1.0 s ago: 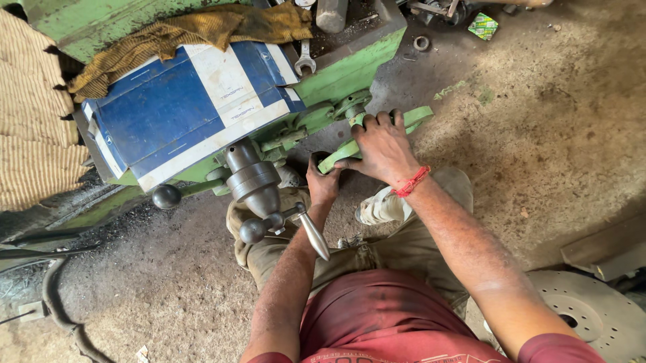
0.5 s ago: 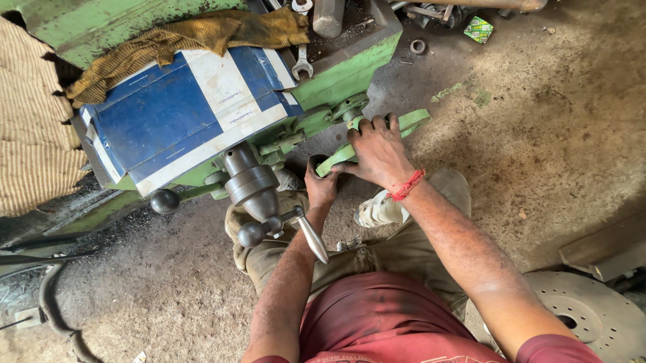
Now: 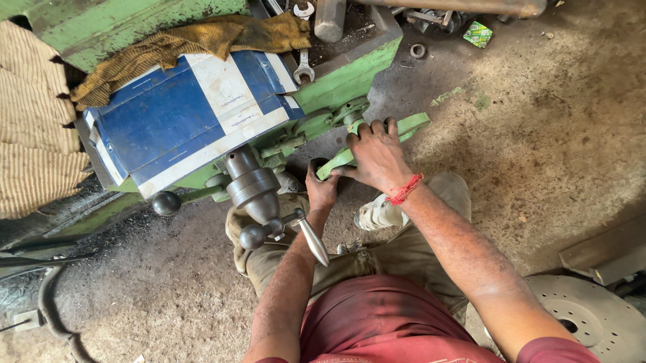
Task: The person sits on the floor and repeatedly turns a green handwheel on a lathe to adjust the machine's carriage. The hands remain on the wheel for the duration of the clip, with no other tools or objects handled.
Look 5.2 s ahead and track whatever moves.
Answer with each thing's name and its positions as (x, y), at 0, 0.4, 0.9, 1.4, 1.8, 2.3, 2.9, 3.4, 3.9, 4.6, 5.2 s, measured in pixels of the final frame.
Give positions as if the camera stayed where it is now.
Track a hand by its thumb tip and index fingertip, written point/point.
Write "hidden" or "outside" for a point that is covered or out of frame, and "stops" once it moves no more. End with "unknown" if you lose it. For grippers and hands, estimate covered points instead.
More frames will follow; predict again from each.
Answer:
left hand: (339, 167)/(312, 159) (338, 167)/(324, 159) (342, 161)/(327, 152) (342, 158)/(331, 153) (343, 159)/(331, 153) (343, 161)/(332, 154) (343, 159)/(329, 149) (335, 168)/(310, 154) (336, 167)/(331, 157) (341, 168)/(329, 164) (363, 156)/(346, 148)
right hand: (336, 177)/(355, 144) (335, 176)/(355, 142) (337, 171)/(358, 140) (338, 166)/(355, 130) (338, 166)/(357, 134) (337, 167)/(355, 135) (333, 170)/(352, 139) (331, 177)/(344, 143) (328, 179)/(341, 147) (376, 162)/(386, 120) (368, 160)/(380, 118)

